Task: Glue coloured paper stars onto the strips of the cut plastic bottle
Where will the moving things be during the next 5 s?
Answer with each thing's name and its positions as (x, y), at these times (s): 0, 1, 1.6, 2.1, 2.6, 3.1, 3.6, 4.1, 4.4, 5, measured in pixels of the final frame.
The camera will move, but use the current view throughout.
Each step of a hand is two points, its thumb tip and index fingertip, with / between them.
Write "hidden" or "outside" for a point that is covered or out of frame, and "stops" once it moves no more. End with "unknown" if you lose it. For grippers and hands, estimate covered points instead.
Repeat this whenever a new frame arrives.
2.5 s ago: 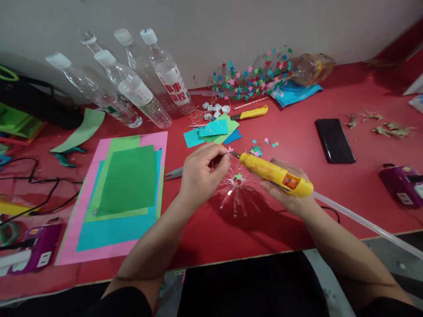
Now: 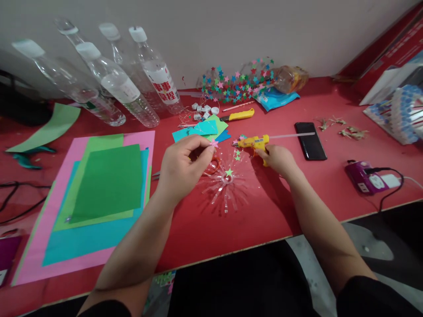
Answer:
yellow hot glue gun: (256, 144) (262, 165) (255, 161) stops
clear plastic bottle top cut into strips: (227, 184) (227, 184) (227, 184) (227, 184) (227, 184) (227, 184) (227, 184) (227, 184) (219, 185) (217, 184)
pink paper star: (215, 144) (216, 145) (214, 143) (211, 141) (210, 141) (210, 140) (218, 149) (227, 174) (225, 186) (224, 190)
left hand: (210, 148)/(212, 157) (213, 149)/(214, 157) (210, 146)/(211, 154) (208, 144)/(209, 151) (208, 144)/(209, 150) (207, 144)/(209, 150) (214, 154)/(215, 159) (212, 175)/(215, 178) (217, 191)/(217, 186) (217, 190)/(220, 181)
right hand: (258, 151)/(265, 159) (265, 166)/(274, 168) (240, 159)/(235, 163) (236, 152)/(243, 152) (238, 165)/(231, 170) (234, 146)/(233, 147) (225, 152)/(221, 153) (234, 171)/(232, 174) (231, 185)/(230, 187) (229, 189)/(228, 190)

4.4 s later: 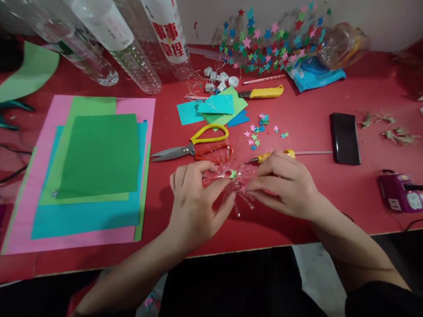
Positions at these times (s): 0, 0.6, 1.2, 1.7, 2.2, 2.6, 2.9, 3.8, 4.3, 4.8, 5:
clear plastic bottle top cut into strips: (231, 182) (229, 179) (230, 177) (233, 174) (234, 173) (235, 172) (235, 172) (237, 172) (239, 173) (241, 177) (240, 178)
left hand: (229, 191)/(229, 183) (229, 188)/(233, 177) (233, 188)/(239, 184) (231, 190)/(241, 187) (230, 190)/(243, 183) (234, 189)/(244, 179) (240, 187)/(245, 180) (239, 188)/(246, 185) (238, 188)/(247, 184) (239, 184)/(244, 187) (235, 181)/(240, 185)
right hand: (250, 189)/(248, 190) (245, 192)/(244, 193) (247, 191)/(246, 193) (250, 188)/(248, 190) (254, 190)/(252, 194) (255, 186)/(254, 191) (254, 186)/(252, 191) (252, 185)/(251, 186) (251, 182)/(250, 185) (253, 182)/(251, 184) (260, 176)/(258, 179)

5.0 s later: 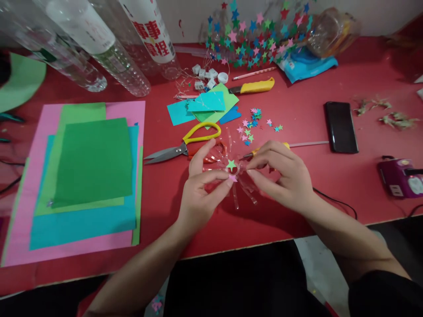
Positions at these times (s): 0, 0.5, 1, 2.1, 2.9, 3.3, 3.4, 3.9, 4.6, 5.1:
left hand: (228, 177)/(233, 181) (236, 181)/(236, 184) (241, 174)/(238, 181) (235, 175)/(231, 183) (228, 175)/(233, 173) (228, 176)/(232, 176) (232, 180)/(238, 178) (230, 183)/(240, 165) (217, 172)/(229, 165) (203, 167)/(205, 179)
right hand: (252, 170)/(249, 173) (259, 163)/(259, 170) (276, 148)/(275, 157) (268, 149)/(268, 156) (265, 154)/(264, 159) (268, 157)/(263, 162) (268, 163)/(261, 166) (265, 162)/(251, 159) (268, 166)/(255, 167) (303, 124)/(290, 127)

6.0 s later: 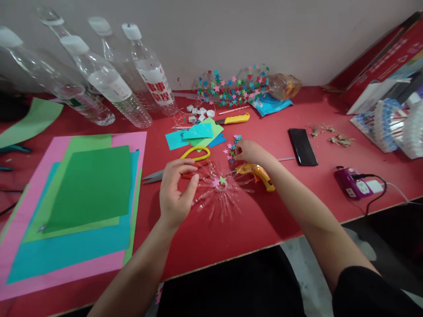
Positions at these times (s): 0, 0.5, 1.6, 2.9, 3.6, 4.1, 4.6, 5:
yellow hot glue gun: (256, 172) (256, 172) (260, 156) (265, 160) (265, 161) (265, 161) (271, 148) (264, 149)
light green paper star: hidden (239, 143) (233, 144) (225, 142) (225, 141) (225, 141) (224, 138) (216, 142)
left hand: (196, 175)/(197, 172) (215, 169)/(217, 171) (227, 147)/(229, 153) (219, 146)/(222, 153) (219, 145)/(223, 153) (220, 145)/(224, 152) (219, 142)/(223, 149) (214, 144)/(214, 149)
right hand: (237, 158)/(237, 158) (240, 145)/(244, 140) (266, 162)/(267, 162) (251, 167)/(254, 172) (251, 167)/(254, 171) (250, 168)/(250, 168) (258, 154)/(255, 157) (260, 158)/(266, 163)

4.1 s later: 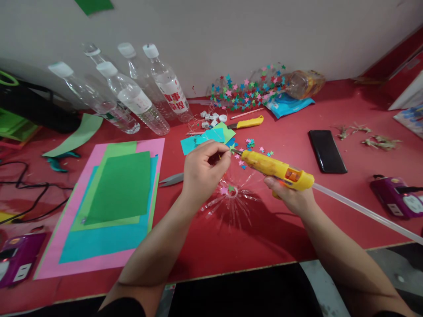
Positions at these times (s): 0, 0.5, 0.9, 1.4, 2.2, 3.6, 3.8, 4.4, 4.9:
yellow hot glue gun: (278, 170) (285, 155) (278, 154) (269, 171) stops
pink paper star: (223, 190) (223, 190) (223, 190) (223, 190) (223, 190) (229, 191) (233, 194) (226, 190) (228, 191)
light green paper star: (233, 149) (231, 147) (223, 150) (229, 163) (242, 175) (231, 202) stops
left hand: (227, 153)/(231, 161) (226, 151)/(230, 158) (220, 153)/(221, 157) (226, 165)/(227, 171) (224, 181)/(227, 186) (226, 203)/(230, 198) (226, 203)/(231, 198) (228, 203)/(232, 202) (229, 205)/(231, 204)
right hand: (260, 177)/(260, 176) (269, 162)/(266, 164) (274, 165)/(281, 169) (270, 174)/(285, 184) (249, 177)/(245, 183) (239, 203)/(233, 203) (240, 203)/(235, 205) (239, 202)/(234, 202) (237, 202)/(234, 201)

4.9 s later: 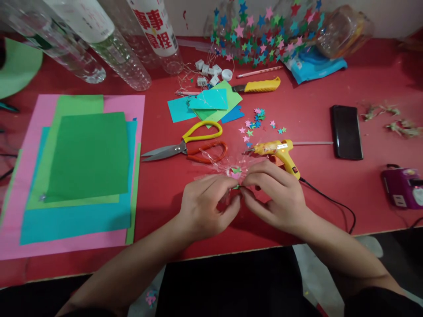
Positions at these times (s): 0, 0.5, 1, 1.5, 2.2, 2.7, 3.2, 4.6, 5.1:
pink paper star: (235, 175) (234, 174) (235, 175) (235, 176) hidden hidden hidden (219, 168) (227, 178)
left hand: (235, 192)/(237, 191) (233, 185)/(237, 188) (233, 189)/(236, 190) (234, 188)/(235, 189) (235, 185)/(231, 189) (234, 184)/(231, 189) (228, 178)/(223, 181) (227, 181)/(226, 178) (224, 182)/(227, 179)
right hand: (245, 190)/(242, 189) (246, 187)/(241, 188) (246, 187)/(243, 192) (247, 188)/(241, 189) (251, 182)/(245, 183) (254, 181)/(246, 176) (247, 182)/(239, 174) (240, 186)/(235, 186) (243, 190)/(239, 187)

